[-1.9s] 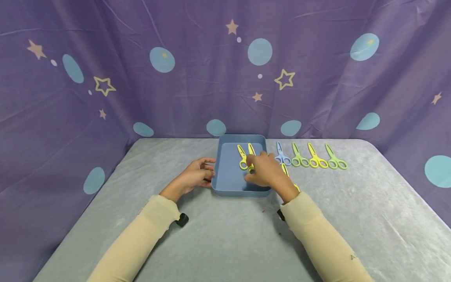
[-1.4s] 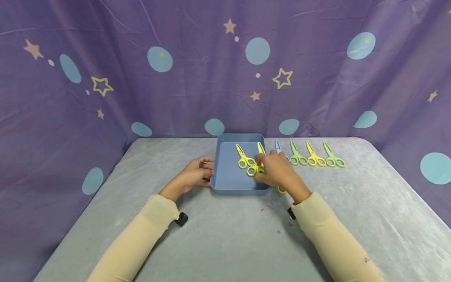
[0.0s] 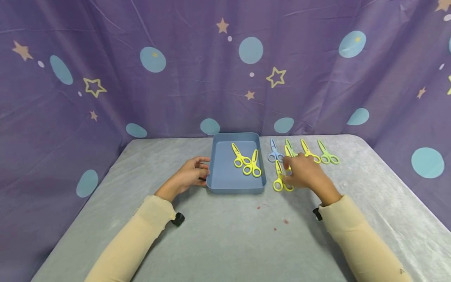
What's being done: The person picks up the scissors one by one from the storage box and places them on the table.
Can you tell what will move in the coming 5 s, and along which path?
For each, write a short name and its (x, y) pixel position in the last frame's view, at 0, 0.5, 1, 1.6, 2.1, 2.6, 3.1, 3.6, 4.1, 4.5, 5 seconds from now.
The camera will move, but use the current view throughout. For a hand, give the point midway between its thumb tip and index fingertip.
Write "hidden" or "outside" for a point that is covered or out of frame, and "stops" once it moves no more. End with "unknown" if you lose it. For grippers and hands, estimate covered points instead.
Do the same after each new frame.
yellow craft scissors: (289, 158) (295, 166) (295, 170) (298, 178) stops
right hand: (281, 175) (287, 180) (289, 183) (292, 186) (292, 184) (289, 177) (280, 167) (264, 159) (244, 154) (230, 154) (225, 159)

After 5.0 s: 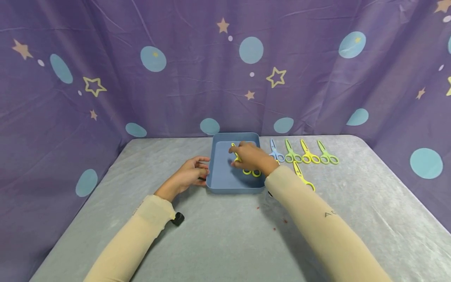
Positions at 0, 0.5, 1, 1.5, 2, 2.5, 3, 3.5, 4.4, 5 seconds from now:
yellow craft scissors: (237, 156) (237, 155) (235, 154) (231, 156) (231, 156) (232, 155) (233, 153) (232, 151) (235, 148) (247, 144)
right hand: (225, 159) (227, 165) (225, 166) (222, 165) (222, 166) (222, 167) (221, 167) (221, 166) (226, 165) (237, 162)

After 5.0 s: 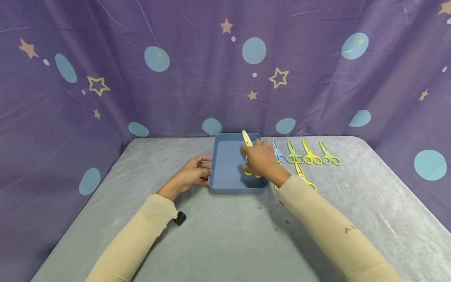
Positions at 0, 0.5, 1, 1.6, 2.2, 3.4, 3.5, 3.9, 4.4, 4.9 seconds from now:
yellow craft scissors: (249, 144) (266, 142) (286, 145) (309, 154) (320, 166) (322, 179) (322, 179) (322, 178) (324, 182) (324, 182)
right hand: (239, 162) (255, 159) (274, 163) (297, 171) (309, 181) (313, 190) (312, 191) (311, 191) (298, 174) (282, 164)

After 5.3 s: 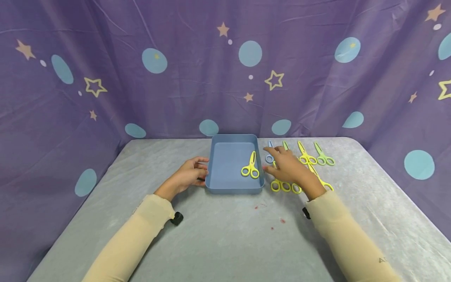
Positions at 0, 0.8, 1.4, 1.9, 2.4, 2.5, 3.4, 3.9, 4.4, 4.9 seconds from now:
yellow craft scissors: (252, 166) (252, 166) (251, 162) (246, 161) (239, 161) stops
right hand: (258, 158) (232, 162) (228, 174) (227, 181) (221, 177) (221, 173) (223, 169) stops

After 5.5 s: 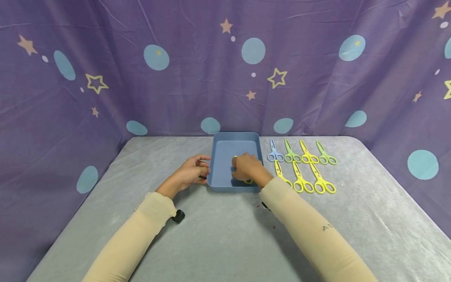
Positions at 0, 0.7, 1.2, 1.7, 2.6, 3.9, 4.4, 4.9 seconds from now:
yellow craft scissors: (241, 168) (239, 162) (239, 164) (239, 161) (238, 154) (279, 146) (301, 148) (323, 157)
right hand: (229, 172) (227, 174) (231, 176) (228, 177) (228, 171) (268, 164) (289, 167) (310, 174)

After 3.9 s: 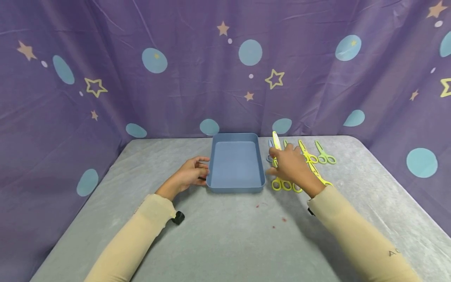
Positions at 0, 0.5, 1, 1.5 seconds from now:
yellow craft scissors: (278, 146) (299, 148) (321, 156) (336, 170)
right hand: (266, 165) (287, 167) (308, 174) (325, 184)

